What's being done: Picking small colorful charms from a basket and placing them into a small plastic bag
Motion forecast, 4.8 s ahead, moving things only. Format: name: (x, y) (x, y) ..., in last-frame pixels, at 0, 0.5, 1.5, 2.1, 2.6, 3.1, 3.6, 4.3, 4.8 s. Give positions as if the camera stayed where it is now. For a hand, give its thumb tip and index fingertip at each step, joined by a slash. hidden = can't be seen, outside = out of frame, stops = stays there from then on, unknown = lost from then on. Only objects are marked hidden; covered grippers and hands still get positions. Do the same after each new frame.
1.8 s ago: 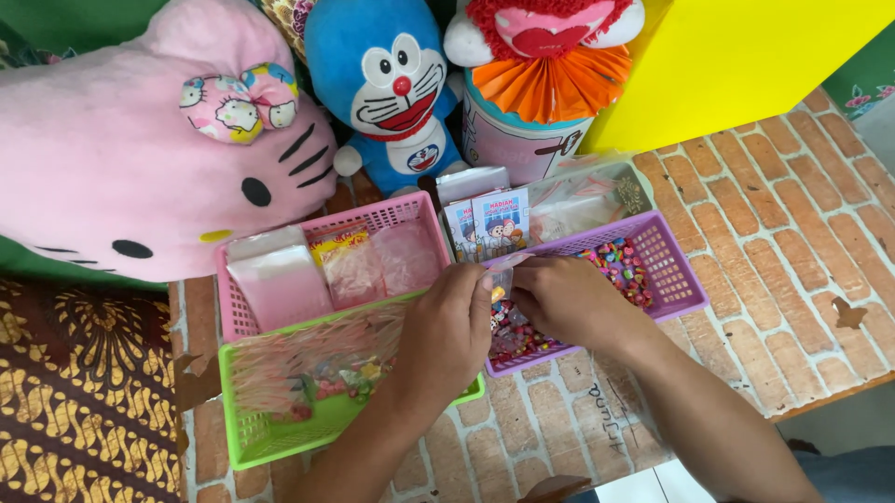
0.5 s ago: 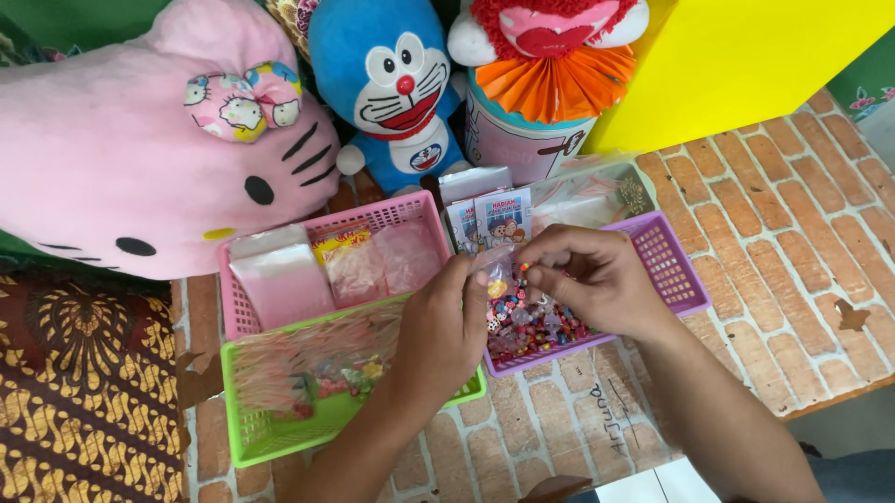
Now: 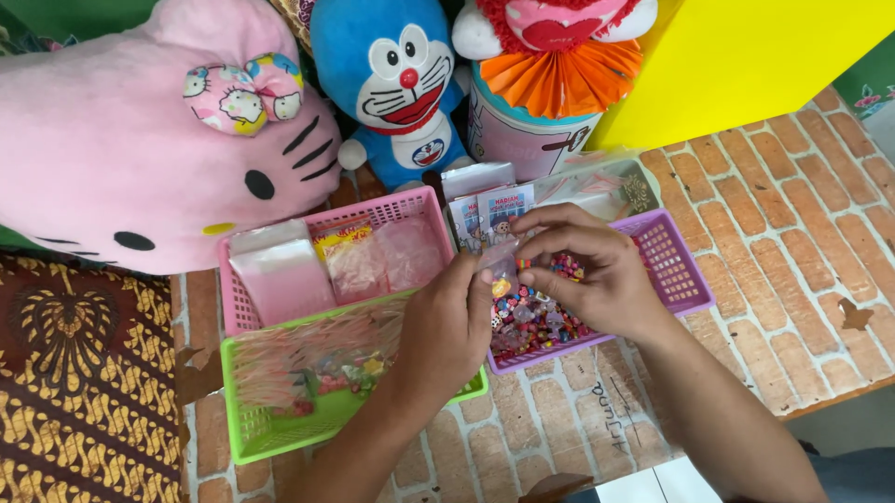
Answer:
small clear plastic zip bag: (499, 270) (498, 280) (502, 286) (502, 289) (504, 297) (505, 297) (509, 298) (510, 293) (509, 283)
left hand: (486, 273)/(491, 269) (493, 278)/(494, 278) (494, 278)/(494, 273) (499, 284)/(498, 274) (509, 289)/(502, 281) (509, 287)/(502, 278) (514, 290)/(508, 279) (508, 288)/(511, 265) (515, 297)/(507, 281)
right hand: (516, 275)/(516, 254) (508, 289)/(498, 270) (529, 263)/(532, 243) (517, 265)/(514, 261) (513, 269)/(504, 274) (509, 275)/(498, 271) (515, 278)/(497, 276) (511, 284)/(500, 278) (516, 273)/(508, 261)

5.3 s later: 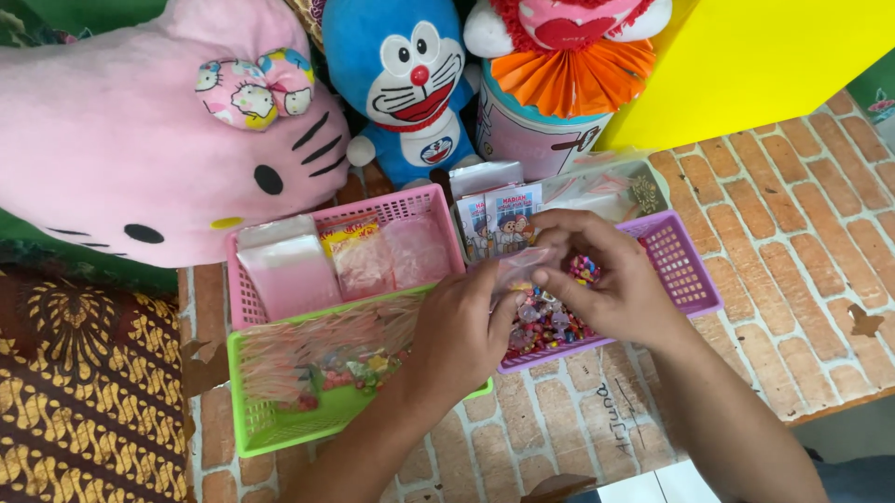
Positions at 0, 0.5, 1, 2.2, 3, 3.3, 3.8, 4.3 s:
left hand: (525, 294)/(510, 272) (532, 296)/(515, 286) (501, 278)/(510, 281) (537, 293)/(525, 278) (503, 281)/(503, 271) stops
right hand: (529, 275)/(529, 222) (526, 268)/(535, 278) (524, 284)/(528, 277) (522, 285)/(509, 278) (524, 324)/(543, 314) (515, 326)/(538, 313) (528, 309)/(534, 301) (530, 297)/(537, 295)

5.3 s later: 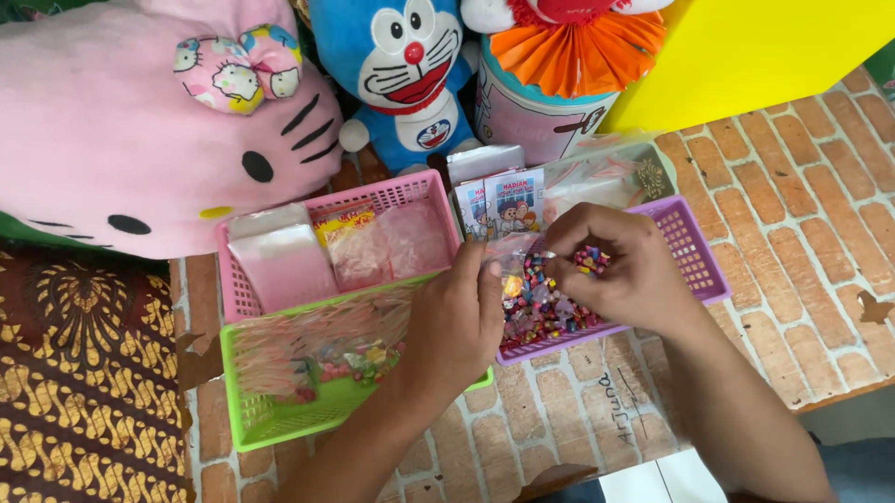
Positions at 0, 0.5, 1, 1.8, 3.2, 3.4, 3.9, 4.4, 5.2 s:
small white and pink charm: (548, 254) (530, 263) (517, 275) (528, 262) (533, 264) (525, 259) (528, 257) (534, 263) (523, 259)
left hand: (495, 269)/(496, 253) (493, 266)/(494, 252) (508, 273)/(499, 268) (506, 268)/(497, 272) (511, 270)/(496, 280) (510, 270)/(496, 280) (517, 270)/(503, 276) (512, 270)/(499, 283) (509, 268)/(497, 283)
right hand: (547, 267)/(549, 257) (530, 264)/(521, 254) (519, 273)/(510, 267) (531, 257)/(519, 252) (522, 277)/(535, 264) (518, 268)/(515, 250) (520, 266)/(513, 254) (518, 272)/(536, 260) (514, 268)/(511, 253)

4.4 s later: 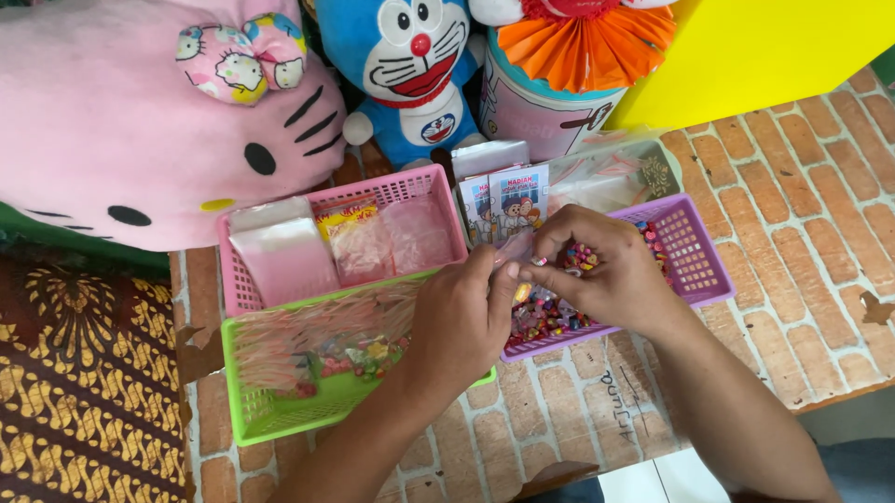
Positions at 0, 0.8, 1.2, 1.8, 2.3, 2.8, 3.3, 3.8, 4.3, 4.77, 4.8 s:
left hand: (516, 267)/(502, 279) (513, 265)/(500, 280) (514, 268)/(500, 279) (506, 263)/(500, 261) (508, 265)/(504, 258) (510, 264)/(508, 261) (508, 265)/(505, 258) (508, 265)/(508, 257) (518, 267)/(509, 264) stops
right hand: (522, 269)/(540, 257) (518, 265)/(516, 249) (525, 265)/(535, 255) (524, 248)/(521, 237) (524, 257)/(524, 242) (524, 265)/(544, 259) (526, 259)/(526, 245) (536, 245)/(525, 236) (528, 257)/(542, 253) (536, 246)/(544, 240) (536, 246)/(543, 239)

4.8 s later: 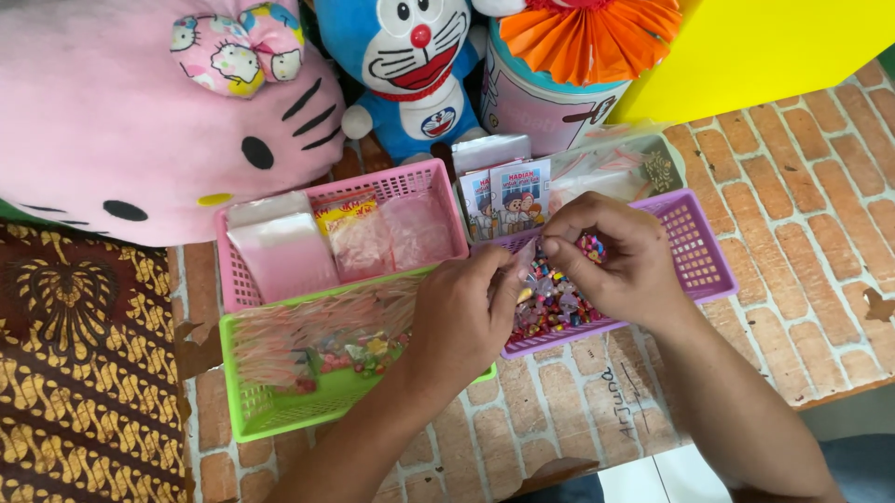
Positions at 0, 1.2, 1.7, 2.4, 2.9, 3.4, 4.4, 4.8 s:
small clear plastic zip bag: (524, 267) (519, 277) (521, 280) (524, 281) (531, 266) (529, 250) (517, 237) (524, 237)
left hand: (524, 270)/(515, 263) (525, 274)/(508, 268) (529, 277)/(513, 274) (530, 270)/(518, 269) (522, 268)/(526, 248) (510, 264)/(516, 250) (521, 266)/(511, 253) (517, 266)/(520, 252)
right hand: (537, 241)/(545, 234) (525, 254)/(524, 248) (520, 258)/(522, 252) (531, 266)/(518, 250) (542, 249)/(543, 244) (541, 245)/(538, 210) (535, 254)/(544, 260) (549, 243)/(547, 249)

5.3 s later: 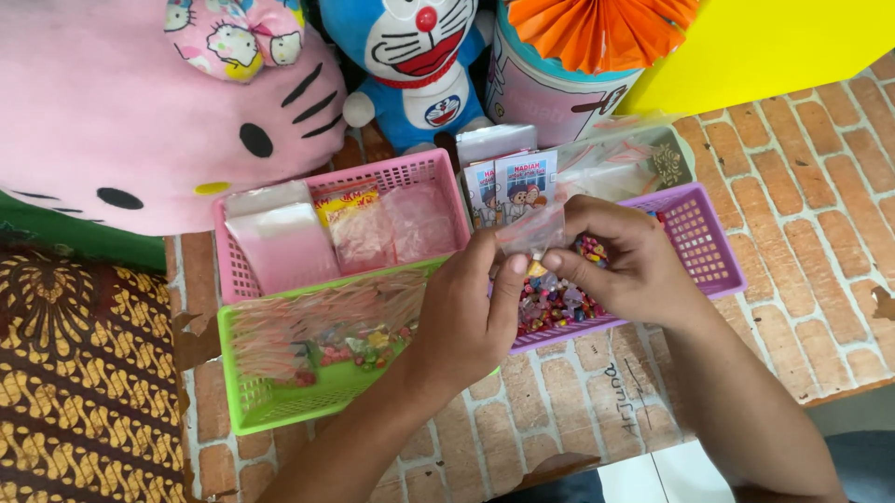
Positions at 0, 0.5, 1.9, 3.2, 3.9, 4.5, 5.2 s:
left hand: (515, 259)/(519, 249) (523, 259)/(526, 232) (540, 265)/(516, 269) (538, 264)/(534, 264) (527, 266)/(522, 292) (512, 252)/(512, 256) (520, 256)/(512, 269)
right hand: (541, 253)/(548, 250) (543, 259)/(551, 260) (539, 253)/(544, 260) (546, 267)/(547, 263) (543, 289)/(545, 281) (532, 268)/(545, 269) (541, 296)/(545, 281)

